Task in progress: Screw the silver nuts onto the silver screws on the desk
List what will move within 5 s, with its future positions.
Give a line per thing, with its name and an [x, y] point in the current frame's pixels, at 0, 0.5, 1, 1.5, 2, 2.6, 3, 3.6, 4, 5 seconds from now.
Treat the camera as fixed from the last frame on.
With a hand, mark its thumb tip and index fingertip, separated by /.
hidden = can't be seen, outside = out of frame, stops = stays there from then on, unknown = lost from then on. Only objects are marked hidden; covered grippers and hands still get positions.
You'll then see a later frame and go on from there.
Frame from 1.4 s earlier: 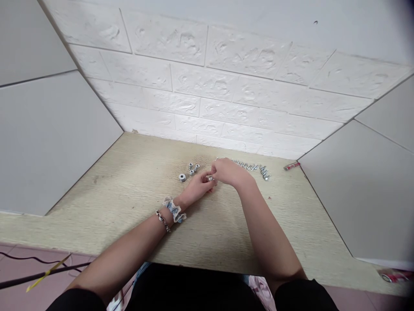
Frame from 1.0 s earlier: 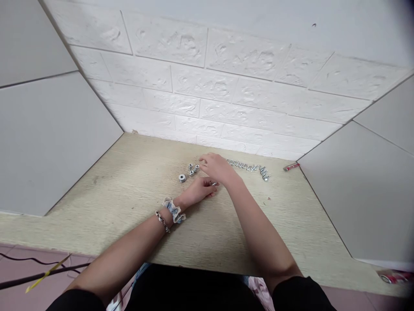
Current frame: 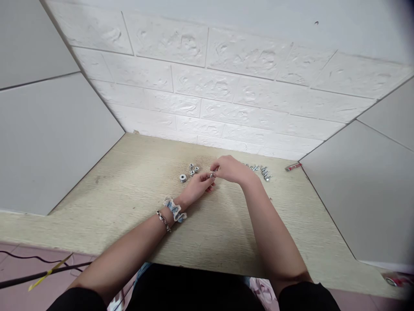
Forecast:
right hand: [218, 174]/[212, 176] [216, 178]/[208, 180] [211, 173]/[218, 179] [213, 162]/[214, 171] [213, 172]/[216, 179] [217, 173]/[210, 174] [211, 165]/[218, 180] [215, 174]/[213, 177] [209, 164]/[213, 176] [213, 164]/[212, 173]

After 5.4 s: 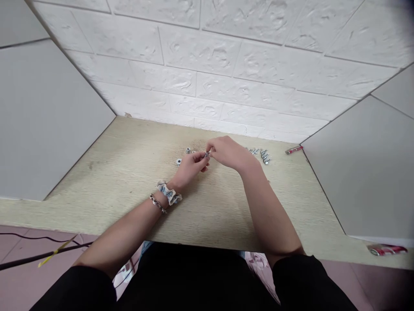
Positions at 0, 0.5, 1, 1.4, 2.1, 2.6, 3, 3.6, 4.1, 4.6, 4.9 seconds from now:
silver screw: [206, 155] [207, 158] [207, 156] [208, 156] [207, 157] [203, 157] [204, 157] [202, 157] [199, 157] stops
left hand: [212, 157]/[209, 164] [211, 158]/[210, 164] [212, 158]/[209, 166] [212, 160]/[209, 167] [212, 161]/[211, 167] [211, 161]/[208, 159] [211, 159]/[205, 160] [208, 161]/[204, 162] [209, 158]/[205, 159] stops
right hand: [215, 154]/[209, 156] [210, 152]/[213, 159] [214, 155]/[208, 157] [210, 151]/[216, 161] [214, 157]/[211, 158] [204, 153]/[209, 164] [210, 158]/[207, 158] [207, 156]/[211, 165] [201, 152]/[208, 159] [208, 155]/[209, 159] [197, 151]/[206, 163]

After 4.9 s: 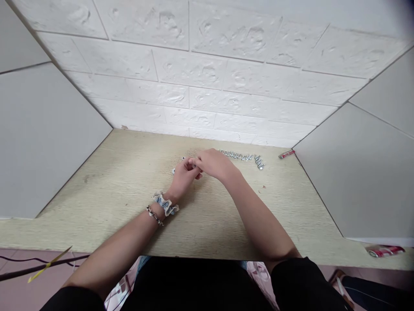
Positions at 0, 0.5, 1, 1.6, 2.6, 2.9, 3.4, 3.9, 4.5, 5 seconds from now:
left hand: [203, 167]/[198, 168] [204, 165]/[199, 166] [202, 171]/[200, 168] [205, 169]/[199, 168] [203, 173]/[205, 171] [205, 172]/[205, 171] [206, 172]/[207, 173] [206, 170]/[206, 171] [205, 171]/[206, 171] [206, 167]/[207, 166]
right hand: [192, 161]/[202, 172] [201, 162]/[202, 164] [202, 168]/[202, 170] [195, 159]/[199, 163] [201, 164]/[203, 170] [198, 156]/[204, 166] [207, 171]/[204, 172] [199, 159]/[204, 168] [203, 166]/[203, 168] [204, 162]/[203, 165]

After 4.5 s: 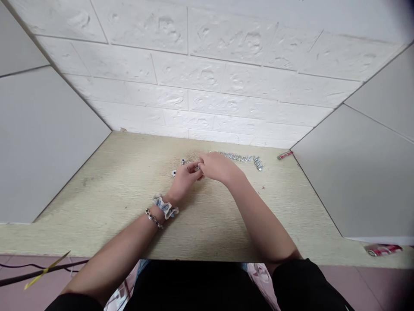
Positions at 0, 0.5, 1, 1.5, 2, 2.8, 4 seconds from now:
left hand: [205, 172]/[206, 172] [205, 169]/[207, 167] [202, 171]/[201, 174] [205, 167]/[205, 163] [197, 161]/[204, 166] [197, 158]/[202, 157] [197, 158]/[202, 155]
right hand: [203, 168]/[202, 170] [204, 164]/[203, 166] [198, 162]/[202, 174] [205, 166]/[198, 165] [203, 166]/[202, 169] [189, 174]/[183, 153] [188, 181]/[187, 154]

